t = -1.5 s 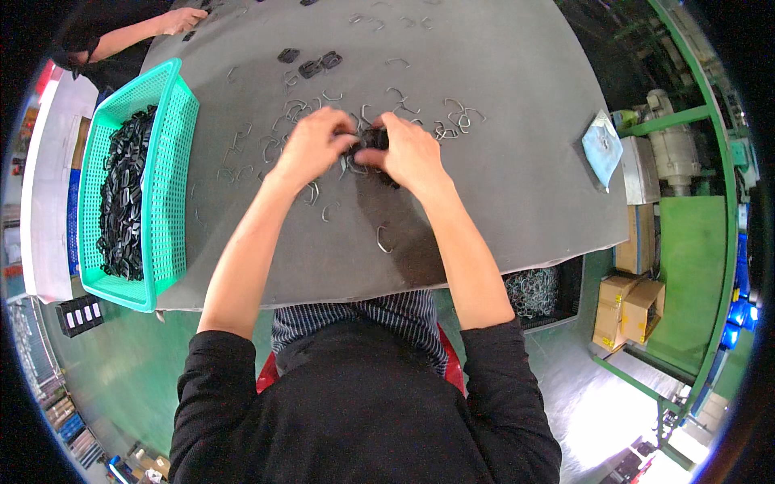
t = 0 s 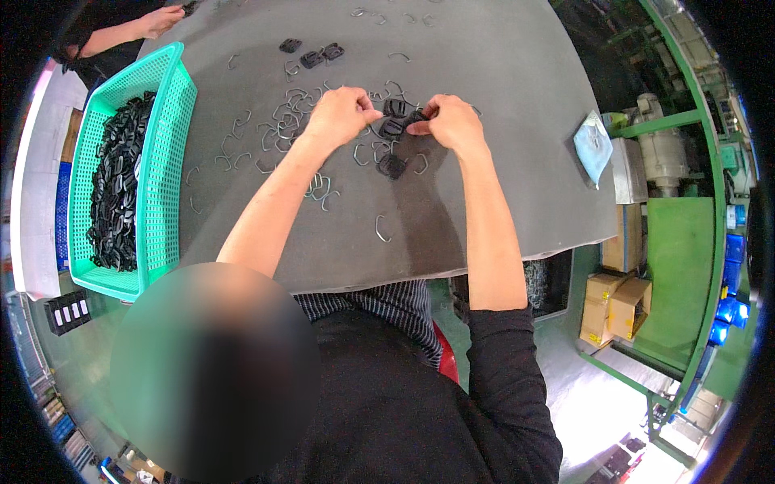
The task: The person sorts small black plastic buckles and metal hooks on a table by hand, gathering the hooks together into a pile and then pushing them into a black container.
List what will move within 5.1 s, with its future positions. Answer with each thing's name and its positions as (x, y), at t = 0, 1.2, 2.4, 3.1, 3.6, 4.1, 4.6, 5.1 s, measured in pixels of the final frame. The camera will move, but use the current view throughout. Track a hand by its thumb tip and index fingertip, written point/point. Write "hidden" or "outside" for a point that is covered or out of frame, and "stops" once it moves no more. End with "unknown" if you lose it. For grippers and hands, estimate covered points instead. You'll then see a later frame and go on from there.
bunch of black plastic buckles: (402, 119) (405, 105) (344, 56) (397, 66) (441, 99) (178, 107) hidden hidden
bunch of black plastic buckles: (317, 54) (318, 58) (310, 56) (308, 88) (382, 84) (129, 129) hidden hidden
left hand: (381, 113)/(363, 111) (323, 62)/(304, 57) (318, 67)/(304, 57) (319, 92)/(303, 84) (382, 86)/(369, 78) (132, 128)/(122, 126) (226, 188)/(194, 165) (269, 111)/(246, 87)
right hand: (414, 125)/(429, 117) (403, 118)/(417, 102) (335, 57)/(348, 46) (395, 60)/(397, 63) (446, 94)/(448, 99) (162, 101)/(181, 100) (445, 112)/(480, 93) (363, 58)/(385, 32)

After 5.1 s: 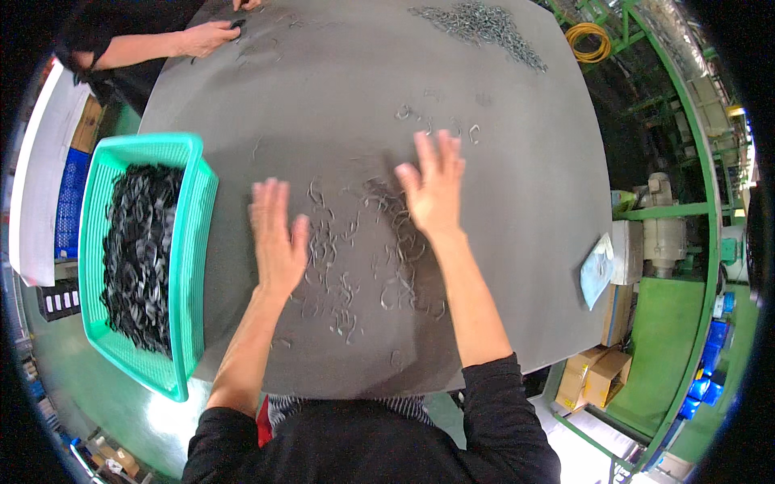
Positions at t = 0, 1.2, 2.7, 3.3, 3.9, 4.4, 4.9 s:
large pile of metal hooks: (481, 27) (481, 32) (443, 120) (431, 133) (423, 201) (423, 201) (419, 182)
left hand: (301, 218)/(278, 185) outside (383, 57)/(384, 83) (442, 61)/(447, 50) (180, 71)/(167, 75) (405, 86)/(411, 65) (387, 149)/(384, 125)
right hand: (405, 170)/(433, 139) (526, 35)/(535, 35) (446, 74)/(422, 57) (478, 88)/(475, 66) (505, 117)/(492, 110) (453, 95)/(451, 69) (469, 171)/(482, 146)

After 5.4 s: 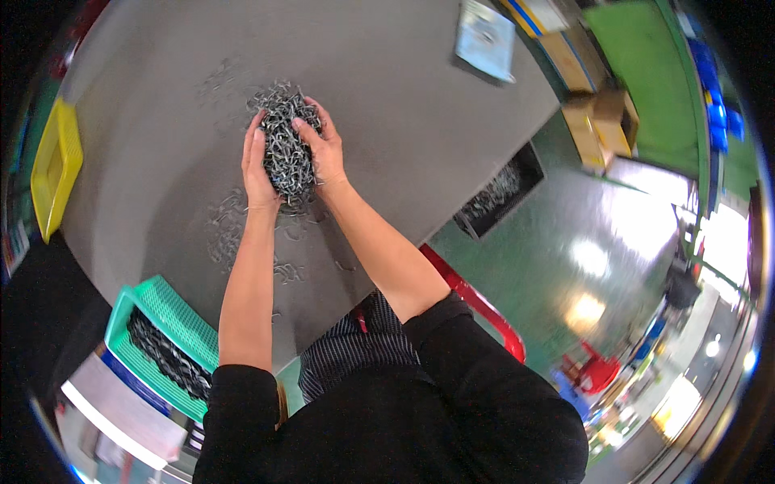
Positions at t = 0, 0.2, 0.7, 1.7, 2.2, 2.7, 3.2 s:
large pile of metal hooks: (287, 143) (359, 136) (496, 168) (496, 193) stops
small batch of loose metal hooks: (236, 230) (236, 230) (236, 230) (236, 230) (263, 213) (381, 119) (398, 125)
left hand: (257, 131)/(266, 111) (344, 112)/(354, 96) (522, 147)/(528, 145) (277, 252)/(263, 237) (223, 263)/(199, 260) (344, 123)/(337, 95) (330, 43)/(330, 19)
right hand: (295, 123)/(305, 101) (386, 121)/(397, 102) (527, 171)/(532, 164) (349, 258)/(333, 242) (274, 286)/(251, 271) (404, 150)/(393, 133) (429, 172)/(423, 156)

